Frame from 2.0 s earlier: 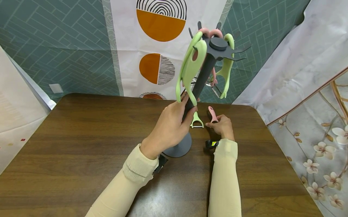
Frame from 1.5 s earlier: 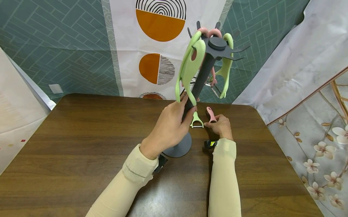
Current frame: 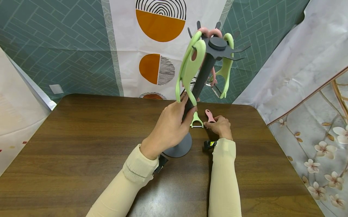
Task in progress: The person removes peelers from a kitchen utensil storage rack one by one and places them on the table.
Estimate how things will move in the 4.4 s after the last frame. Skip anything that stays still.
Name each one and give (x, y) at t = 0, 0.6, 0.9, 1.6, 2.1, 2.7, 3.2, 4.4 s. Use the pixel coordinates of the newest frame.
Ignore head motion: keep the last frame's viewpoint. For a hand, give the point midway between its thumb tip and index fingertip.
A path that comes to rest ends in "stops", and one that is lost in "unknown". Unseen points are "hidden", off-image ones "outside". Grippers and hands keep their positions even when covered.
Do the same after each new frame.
dark gray utensil rack: (195, 93) (195, 94) (195, 94) (191, 93) (191, 95) (186, 97) (184, 99) (180, 104)
green peeler: (190, 69) (190, 69) (190, 69) (186, 70) (188, 73) (188, 73) (191, 76) (204, 78)
left hand: (194, 104) (194, 103) (194, 102) (192, 99) (192, 106) (188, 107) (187, 108) (184, 108)
right hand: (209, 122) (209, 120) (210, 119) (212, 112) (217, 103) (220, 97) (220, 93) (225, 84)

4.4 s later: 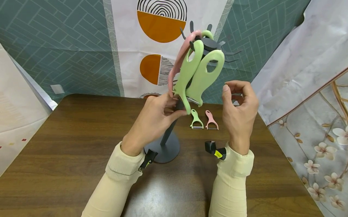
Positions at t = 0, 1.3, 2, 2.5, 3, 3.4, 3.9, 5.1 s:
dark gray utensil rack: (181, 104) (186, 109) (187, 111) (185, 110) stops
green peeler: (204, 79) (233, 85) (230, 88) (231, 86) (236, 89) (239, 88) (244, 85) (241, 84)
left hand: (185, 108) (189, 116) stops
right hand: (225, 85) (227, 88) (212, 93) (209, 94) (215, 92) (220, 91) (228, 88) (236, 85)

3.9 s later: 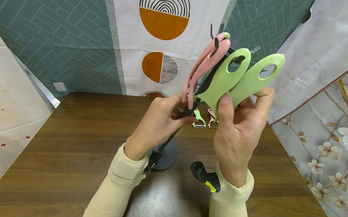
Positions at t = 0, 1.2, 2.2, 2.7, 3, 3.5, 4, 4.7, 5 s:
dark gray utensil rack: (189, 108) (189, 107) (187, 105) (187, 105) (187, 105) (186, 105) (183, 101) (175, 96) (171, 93)
green peeler: (250, 84) (246, 82) (247, 84) (253, 80) (259, 78) (268, 75) (267, 77) (260, 83) (261, 83)
left hand: (193, 114) (192, 114) (191, 113) (190, 113) (189, 113) (188, 112) (186, 112) (181, 104) (178, 101)
right hand: (233, 87) (241, 83) (238, 90) (248, 87) (251, 88) (256, 86) (256, 87) (252, 91) (252, 91)

